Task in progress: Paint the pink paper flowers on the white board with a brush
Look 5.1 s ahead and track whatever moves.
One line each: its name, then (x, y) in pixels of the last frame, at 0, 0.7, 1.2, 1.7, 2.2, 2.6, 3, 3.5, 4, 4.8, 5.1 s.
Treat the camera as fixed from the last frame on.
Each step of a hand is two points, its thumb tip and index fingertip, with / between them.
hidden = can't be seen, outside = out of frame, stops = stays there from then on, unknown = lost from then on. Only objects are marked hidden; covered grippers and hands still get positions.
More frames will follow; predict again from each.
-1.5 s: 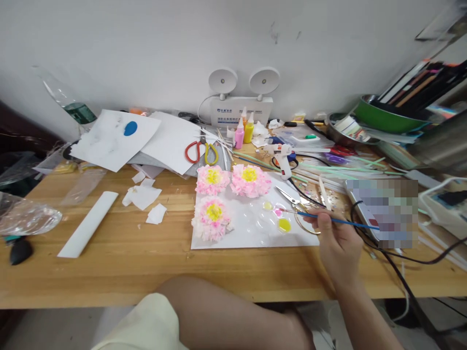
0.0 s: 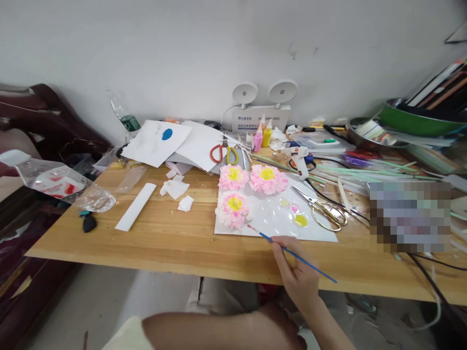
thin blue paintbrush: (293, 253) (288, 237) (289, 237) (286, 243) (283, 247) (284, 246) (292, 241) (293, 244) (279, 246) (287, 245) (286, 243)
left hand: outside/(289, 340) (196, 247)/(201, 244) stops
right hand: (275, 245)/(270, 242) (276, 233)/(271, 233) (276, 233)/(271, 231) (273, 237)/(266, 233) (271, 240)/(264, 235) (272, 242)/(266, 239) (277, 235)/(272, 232) (278, 238)/(274, 237) (268, 242)/(261, 238) (273, 239)/(266, 237) (273, 237)/(267, 236)

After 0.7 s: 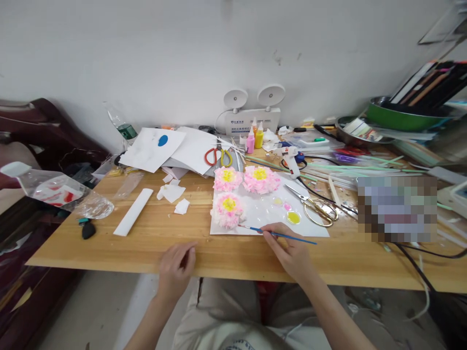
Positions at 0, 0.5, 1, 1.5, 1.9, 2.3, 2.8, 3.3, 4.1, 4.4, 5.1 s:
thin blue paintbrush: (278, 234) (280, 234) (277, 240) (274, 244) (275, 243) (282, 238) (283, 240) (270, 243) (277, 241) (276, 240) (345, 233)
right hand: (267, 231)/(263, 232) (267, 231)/(262, 229) (264, 235)/(257, 231) (263, 238)/(255, 234) (264, 240)/(257, 237) (268, 233)/(263, 230) (269, 236)/(265, 235) (260, 239)/(252, 237) (264, 236)/(257, 235) (264, 235)/(258, 234) (323, 224)/(319, 220)

